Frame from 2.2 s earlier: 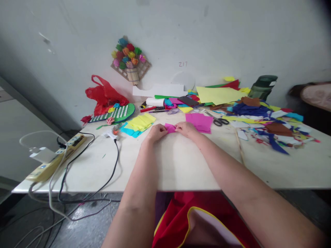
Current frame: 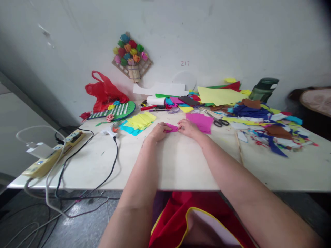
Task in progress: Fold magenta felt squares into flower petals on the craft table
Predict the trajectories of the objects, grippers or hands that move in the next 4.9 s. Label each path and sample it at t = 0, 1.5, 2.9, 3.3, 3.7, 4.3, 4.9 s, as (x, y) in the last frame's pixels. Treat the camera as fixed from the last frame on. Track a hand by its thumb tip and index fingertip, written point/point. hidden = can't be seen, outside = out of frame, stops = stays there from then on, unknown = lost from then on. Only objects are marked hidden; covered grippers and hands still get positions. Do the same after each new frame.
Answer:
left hand: (164, 132)/(172, 130) (157, 128)/(159, 123) (170, 127)/(164, 119) (170, 128)/(171, 126) (170, 127)/(171, 126) (171, 129)/(172, 127) (171, 130)/(171, 128)
right hand: (179, 129)/(178, 130) (172, 135)/(166, 129) (173, 137)/(168, 126) (179, 130)/(176, 130) (177, 129)/(176, 130) (180, 128)/(175, 131) (180, 130)/(176, 131)

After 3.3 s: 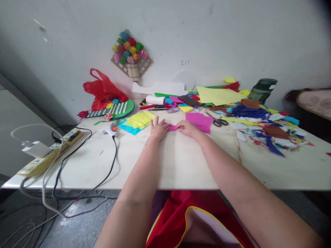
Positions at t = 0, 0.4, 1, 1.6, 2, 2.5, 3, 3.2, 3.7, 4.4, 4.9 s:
left hand: (169, 127)/(170, 125) (169, 127)/(170, 125) (171, 128)/(171, 127) (170, 130)/(170, 127) (170, 130)/(168, 129) (171, 130)/(167, 131) (170, 129)/(167, 131) (170, 129)/(167, 131) (169, 130)/(166, 131) (170, 129)/(166, 124) (170, 128)/(162, 122)
right hand: (178, 129)/(175, 129) (176, 129)/(176, 130) (180, 127)/(175, 130) (180, 130)/(175, 131) (178, 131)/(177, 132) (177, 131)/(178, 132) (178, 130)/(178, 132) (178, 131)/(178, 132) (178, 132)/(178, 132) (179, 124)/(177, 123) (172, 121)/(168, 118)

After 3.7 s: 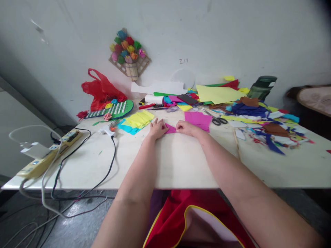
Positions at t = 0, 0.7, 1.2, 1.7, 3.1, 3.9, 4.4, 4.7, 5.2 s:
left hand: (168, 129)/(165, 131) (169, 129)/(165, 124) (169, 128)/(161, 122) (166, 130)/(156, 123) (168, 125)/(170, 126) (168, 123)/(169, 124) (167, 123)/(168, 123) (166, 121)/(166, 120) (169, 126)/(160, 126)
right hand: (177, 131)/(177, 131) (178, 123)/(176, 122) (171, 120)/(167, 117) (170, 121)/(166, 118) (172, 127)/(178, 118) (171, 128)/(174, 119) (174, 129)/(175, 121) stops

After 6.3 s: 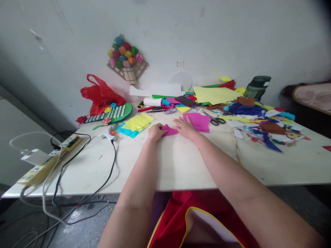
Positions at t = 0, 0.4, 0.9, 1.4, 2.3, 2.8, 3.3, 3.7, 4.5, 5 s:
left hand: (167, 131)/(164, 130) (167, 130)/(164, 129) (167, 130)/(165, 128) (166, 131)/(166, 128) (161, 133)/(166, 132) (157, 130)/(161, 128) (161, 132)/(162, 131) (160, 132)/(161, 130) (159, 128)/(161, 130) (168, 130)/(166, 123)
right hand: (174, 126)/(172, 121) (174, 128)/(171, 121) (173, 129)/(172, 128) (174, 129)/(172, 128) (176, 129)/(172, 131) (169, 135)/(168, 132) (170, 134)/(167, 132) stops

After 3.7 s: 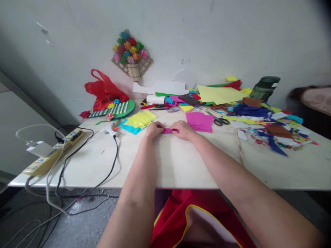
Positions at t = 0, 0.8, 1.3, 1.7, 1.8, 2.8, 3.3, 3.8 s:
folded magenta felt square: (167, 131) (167, 131) (171, 131) (176, 130) (176, 130) (175, 131) stops
left hand: (162, 130)/(163, 128) (161, 126)/(163, 128) (170, 128)/(169, 122) (172, 128)/(170, 123) (172, 128)/(170, 123) (172, 129)/(170, 123) (172, 129)/(170, 124) (172, 129)/(167, 123)
right hand: (173, 131)/(170, 130) (174, 131)/(170, 132) (173, 131)/(170, 132) (184, 122)/(179, 120) (182, 125)/(178, 123) (181, 128)/(177, 129) (177, 132)/(173, 129) (179, 134)/(174, 131)

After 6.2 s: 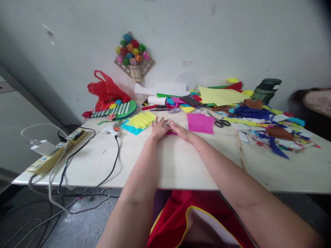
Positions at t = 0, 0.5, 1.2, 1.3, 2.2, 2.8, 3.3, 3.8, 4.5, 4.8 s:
folded magenta felt square: (171, 132) (175, 132) (176, 132) (176, 132) (174, 132) (173, 128) (174, 126) (173, 124) stops
left hand: (169, 127)/(168, 121) (170, 132)/(169, 123) (171, 131)/(171, 126) (171, 131)/(171, 126) (170, 133)/(170, 131) (172, 130)/(170, 124) stops

